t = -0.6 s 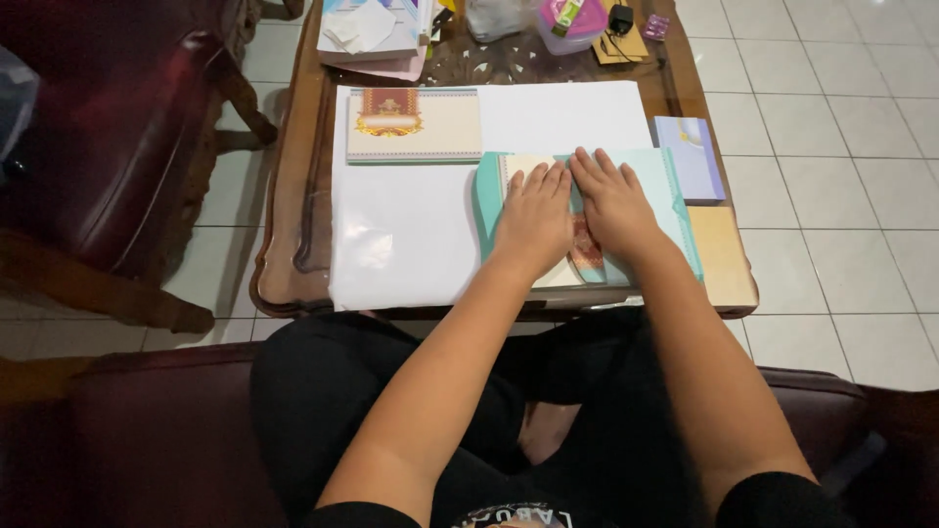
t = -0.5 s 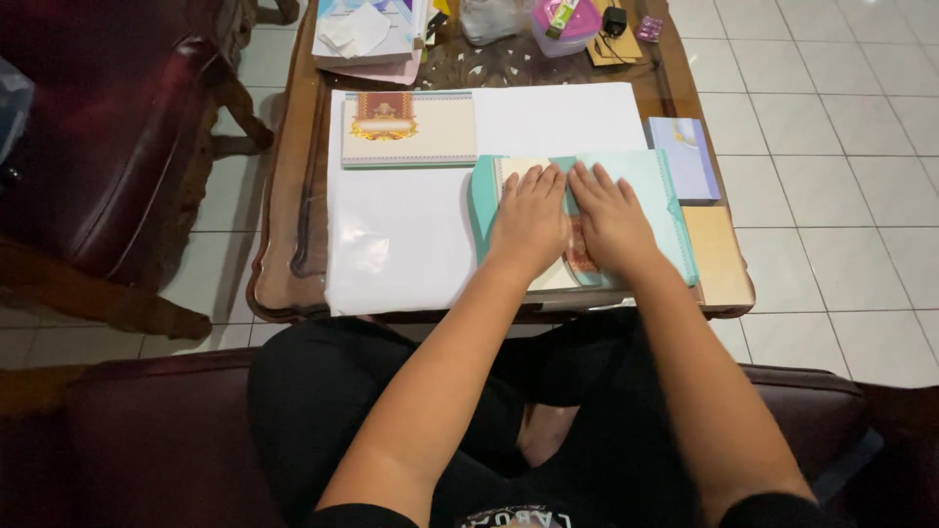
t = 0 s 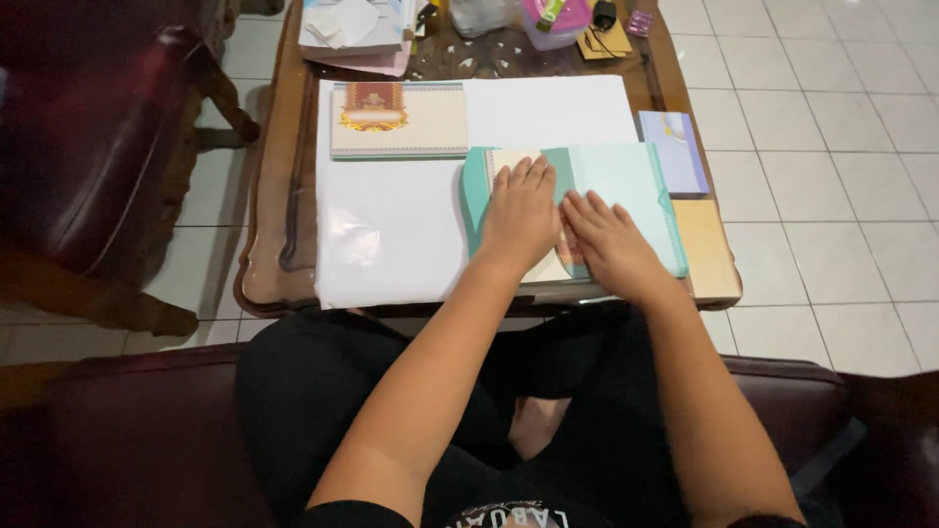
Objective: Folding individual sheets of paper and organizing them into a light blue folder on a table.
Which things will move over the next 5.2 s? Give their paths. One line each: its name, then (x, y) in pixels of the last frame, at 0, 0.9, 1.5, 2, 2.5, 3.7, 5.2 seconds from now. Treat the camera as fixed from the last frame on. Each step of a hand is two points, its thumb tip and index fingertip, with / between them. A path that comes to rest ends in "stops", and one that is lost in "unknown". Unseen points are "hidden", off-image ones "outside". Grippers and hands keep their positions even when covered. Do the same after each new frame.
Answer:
left hand: (547, 204)/(550, 172) (536, 198)/(538, 182) (559, 192)/(573, 195) (550, 193)/(557, 170) (555, 196)/(556, 167) (546, 196)/(545, 160) (547, 192)/(546, 161)
right hand: (583, 241)/(561, 203) (577, 262)/(586, 212) (615, 249)/(611, 216) (564, 252)/(571, 216) (561, 223)/(566, 188) (559, 192)/(560, 158) (563, 201)/(566, 168)

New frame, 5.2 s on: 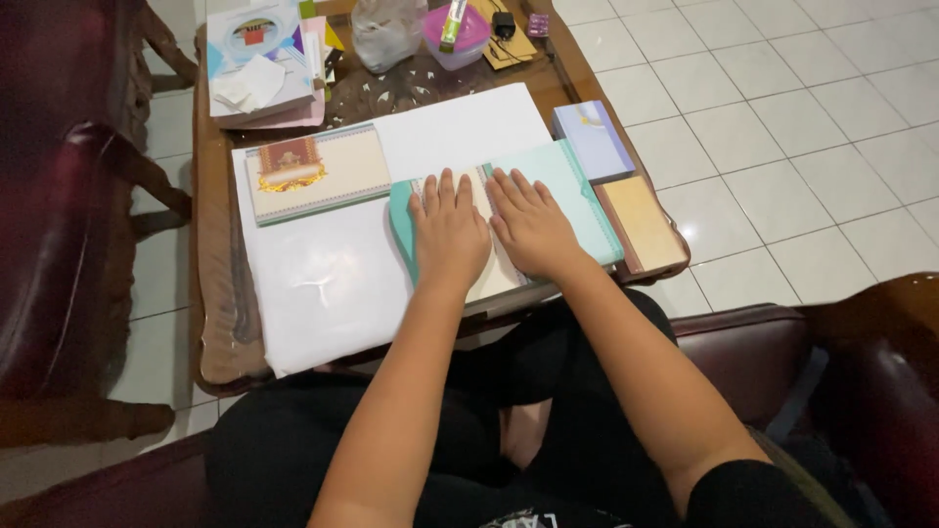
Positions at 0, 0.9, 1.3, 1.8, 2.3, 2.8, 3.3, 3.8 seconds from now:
cream and teal invitation card: (467, 235) (444, 201) (307, 151) (311, 165) stops
light teal invitation sheet: (563, 194) (563, 194) (563, 194) (563, 194) (563, 194) (512, 221) (511, 218) (503, 218)
left hand: (472, 208)/(465, 178) (424, 247)/(429, 229) (262, 173)/(229, 162) (372, 171)/(347, 153) (521, 237)/(513, 197) (532, 235)/(516, 201) (525, 232)/(516, 203) (507, 204)/(510, 210)
right hand: (490, 212)/(487, 179) (536, 208)/(508, 174) (509, 198)/(497, 182) (502, 205)/(497, 185) (532, 209)/(520, 191) (577, 217)/(601, 193) (575, 225)/(573, 197) (550, 239)/(522, 216)

